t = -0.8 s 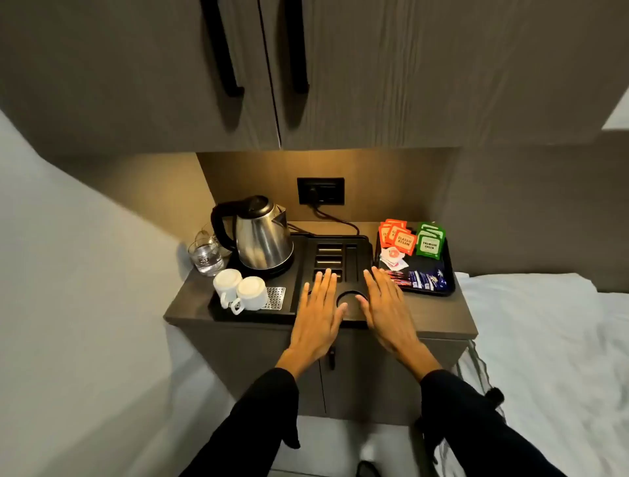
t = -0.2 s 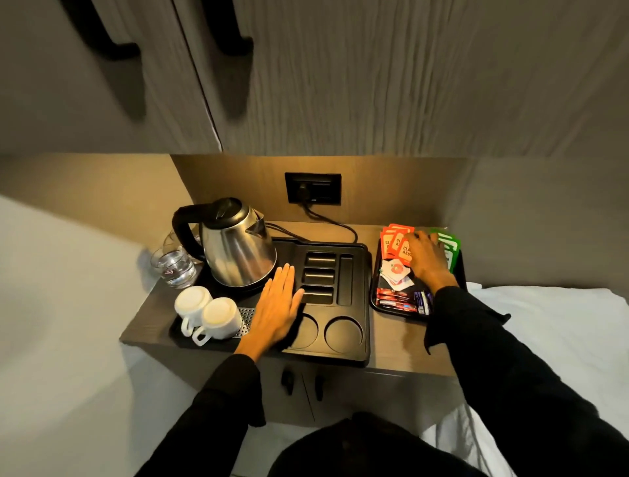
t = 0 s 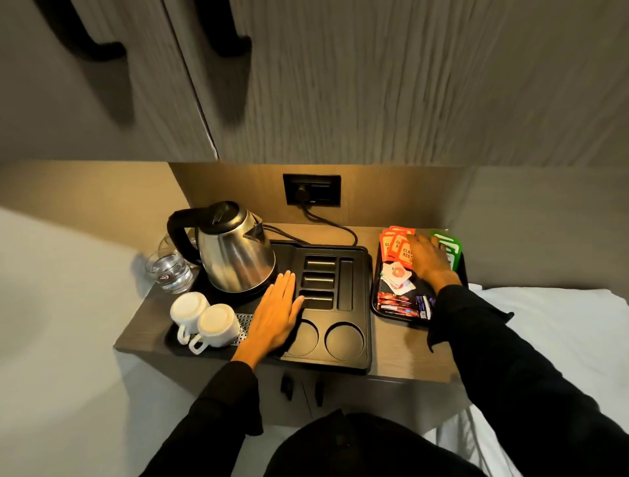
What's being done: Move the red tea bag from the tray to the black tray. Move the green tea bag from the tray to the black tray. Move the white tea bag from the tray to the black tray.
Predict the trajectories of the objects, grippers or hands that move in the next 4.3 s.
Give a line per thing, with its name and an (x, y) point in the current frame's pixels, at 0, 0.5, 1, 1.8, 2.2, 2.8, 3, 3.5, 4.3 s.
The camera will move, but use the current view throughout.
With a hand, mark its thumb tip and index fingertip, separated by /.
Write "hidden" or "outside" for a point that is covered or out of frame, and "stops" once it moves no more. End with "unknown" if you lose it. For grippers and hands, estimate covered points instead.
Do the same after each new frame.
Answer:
red tea bag: (403, 251) (404, 255) (368, 247) (353, 266) stops
green tea bag: (451, 258) (451, 258) (451, 258) (432, 250) (434, 256) (360, 279) (342, 286) (354, 292) (354, 292)
white tea bag with red logo: (396, 272) (396, 272) (396, 272) (396, 272) (396, 272) (396, 272) (396, 272) (392, 272) (321, 255)
right hand: (411, 266)/(413, 235) (410, 258)/(413, 240) (383, 252)/(378, 256) (433, 268)/(435, 242) (439, 270)/(442, 244) (359, 284)/(383, 261) (340, 293)/(368, 269) (396, 280)/(406, 268) (325, 261)/(329, 253)

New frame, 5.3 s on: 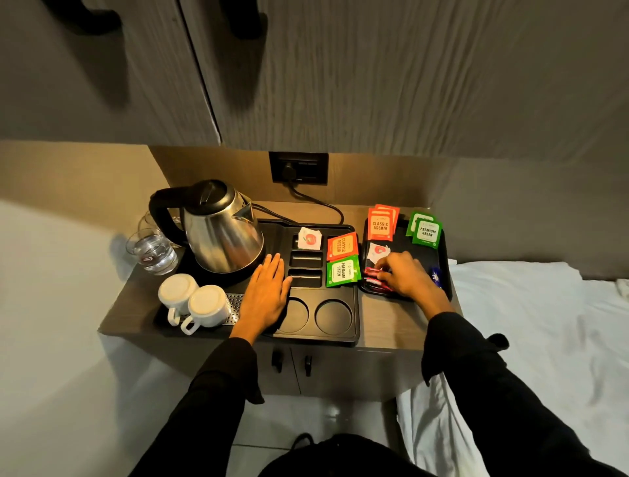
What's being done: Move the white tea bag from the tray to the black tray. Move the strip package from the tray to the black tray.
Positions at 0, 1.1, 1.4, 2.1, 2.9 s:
red strip packets: (376, 273) (297, 258) stops
dark blue strip packets: (435, 276) (435, 276) (435, 276) (420, 280) (294, 282)
left hand: (288, 277)/(281, 257) (286, 274)/(278, 254) (285, 276)/(278, 255) (287, 280)/(279, 259) (285, 293)/(277, 269)
right hand: (379, 276)/(378, 267) (306, 263)/(302, 251) (394, 271)/(403, 258) (408, 290)/(436, 265) (309, 282)/(300, 258)

